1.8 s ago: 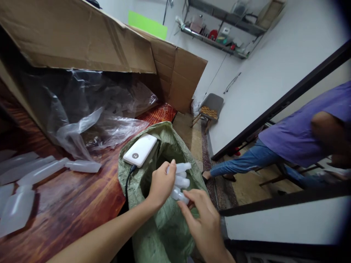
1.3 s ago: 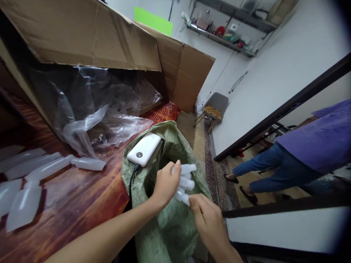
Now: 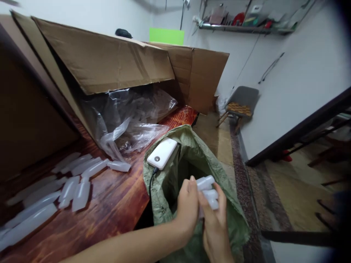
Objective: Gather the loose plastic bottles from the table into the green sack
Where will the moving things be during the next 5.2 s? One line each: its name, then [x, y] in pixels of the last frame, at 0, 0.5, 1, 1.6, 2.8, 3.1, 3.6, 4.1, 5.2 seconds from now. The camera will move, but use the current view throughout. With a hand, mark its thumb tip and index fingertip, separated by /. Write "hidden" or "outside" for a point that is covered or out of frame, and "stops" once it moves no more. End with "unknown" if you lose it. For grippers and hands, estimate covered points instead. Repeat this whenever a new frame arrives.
bunch of translucent plastic bottles: [206, 193] [216, 180] hidden hidden hidden hidden hidden hidden hidden
bunch of translucent plastic bottles: hidden hidden hidden [55, 238] outside outside outside outside outside
left hand: [195, 178]/[198, 190] [213, 199]/[208, 175] [98, 199]/[89, 194] outside/[51, 249] unknown
right hand: [202, 191]/[212, 184] [214, 188]/[225, 176] [164, 192]/[162, 185] [69, 204]/[58, 208] outside unknown

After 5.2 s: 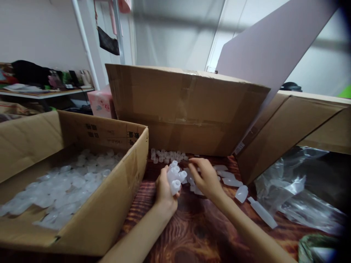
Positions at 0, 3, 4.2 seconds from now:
bunch of translucent plastic bottles: [175, 178] [185, 184] [186, 187]
left hand: [170, 167]/[174, 171] [180, 166]/[189, 172] [179, 167]/[184, 169]
right hand: [191, 168]/[188, 166] [206, 162]/[201, 150] [197, 165]/[189, 160]

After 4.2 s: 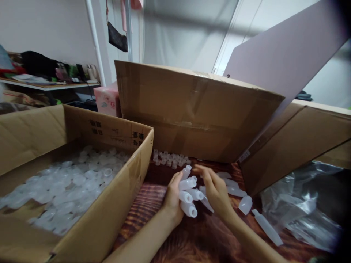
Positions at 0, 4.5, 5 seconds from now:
bunch of translucent plastic bottles: [189, 192] outside outside
left hand: [183, 171]/[187, 173] outside outside

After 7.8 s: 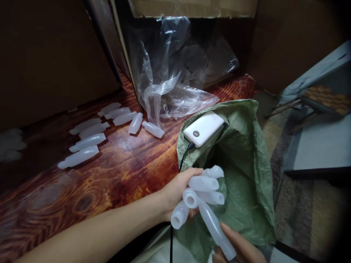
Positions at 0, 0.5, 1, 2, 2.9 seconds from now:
bunch of translucent plastic bottles: [200, 197] [199, 199] [198, 197] [201, 202] [205, 211]
small clear plastic caps: hidden [230, 262] [221, 247] [265, 230] [257, 217]
left hand: [199, 171]/[204, 192] [199, 172]/[205, 192] [198, 170]/[206, 185] [203, 173]/[212, 184] [208, 180]/[209, 188]

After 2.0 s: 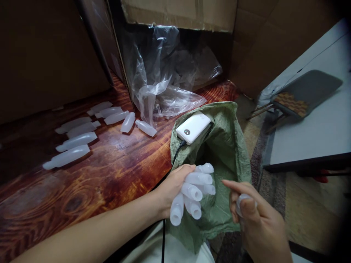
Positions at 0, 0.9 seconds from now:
bunch of translucent plastic bottles: [192, 191] [196, 198]
small clear plastic caps: [243, 205] [237, 195]
right hand: [236, 197]/[224, 185] [225, 189]/[226, 176]

